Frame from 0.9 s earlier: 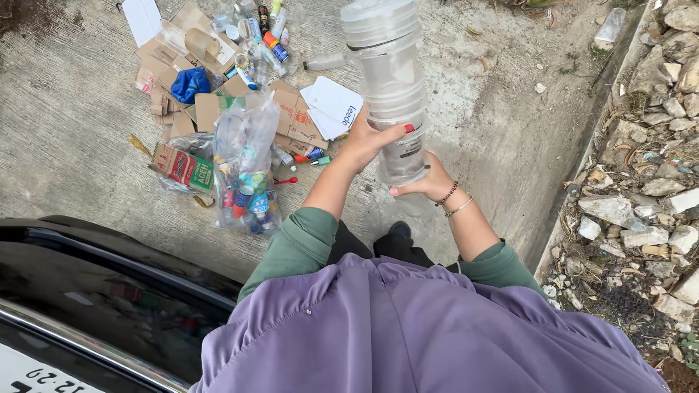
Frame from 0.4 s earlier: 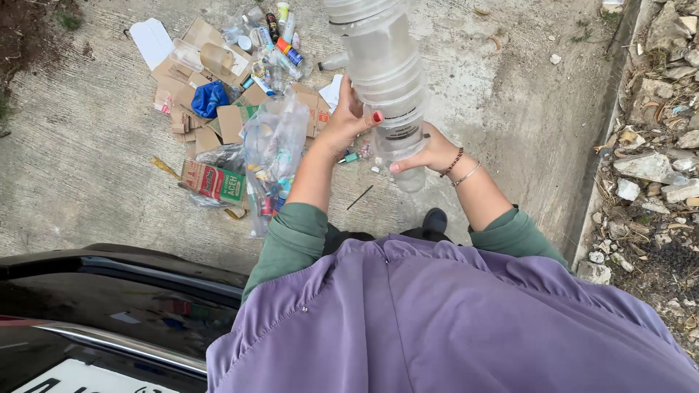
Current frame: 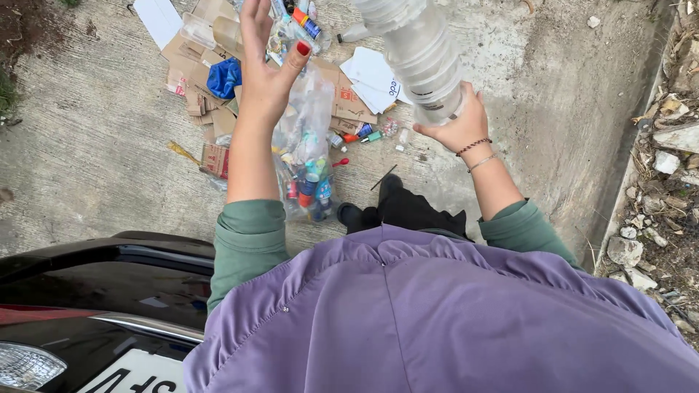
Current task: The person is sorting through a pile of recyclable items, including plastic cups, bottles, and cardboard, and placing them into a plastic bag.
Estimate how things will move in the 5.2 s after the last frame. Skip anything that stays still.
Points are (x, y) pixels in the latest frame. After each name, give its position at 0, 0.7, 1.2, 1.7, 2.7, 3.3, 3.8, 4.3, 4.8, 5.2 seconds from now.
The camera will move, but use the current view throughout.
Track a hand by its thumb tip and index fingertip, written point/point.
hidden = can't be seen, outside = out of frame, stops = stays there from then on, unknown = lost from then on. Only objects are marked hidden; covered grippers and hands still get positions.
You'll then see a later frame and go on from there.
stack of clear plastic cups: (417, 49) (371, 101) (460, 62) (471, 64) (360, 30) (350, 39) outside (318, 19) (343, 19) (358, 48)
clear plastic bag of bottles: (306, 153) (306, 153) (306, 153) (306, 153) (306, 153) (306, 153) (306, 153) (306, 153) (377, 168) (357, 148)
left hand: (301, 50)/outside (363, 75)/(332, 28) (317, 38)/outside (290, 40)/(280, 12) (301, 34)/outside (309, 102)/(333, 62) (290, 51)/(300, 20) (318, 61)/(323, 42) (341, 65)/(347, 43) (356, 81)/(366, 66)
right hand: (413, 128)/(448, 84) (408, 160)/(418, 112) (426, 132)/(459, 93) (427, 133)/(467, 103) (310, 104)/(366, 93) (277, 111)/(344, 94) (300, 163)/(334, 175) (353, 140)/(373, 125) (382, 124)/(385, 125) (346, 124)/(348, 122)

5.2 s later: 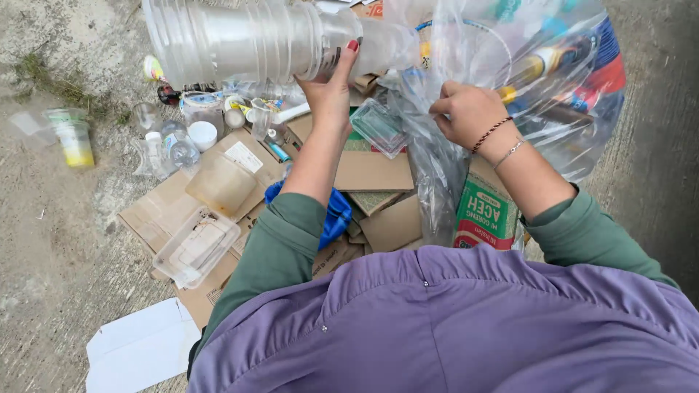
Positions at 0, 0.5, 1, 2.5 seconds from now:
stack of clear plastic cups: (278, 42) (382, 80) (414, 48) (452, 60)
clear plastic bag of bottles: (524, 82) (507, 82) (519, 74) (523, 78)
left hand: (354, 56)/(319, 47) (441, 89)/(416, 82) (417, 63)/(362, 44) (436, 93)/(393, 44)
right hand: (437, 121)/(433, 118) (458, 118)/(477, 101) (529, 87)/(528, 99) (463, 73)/(471, 78)

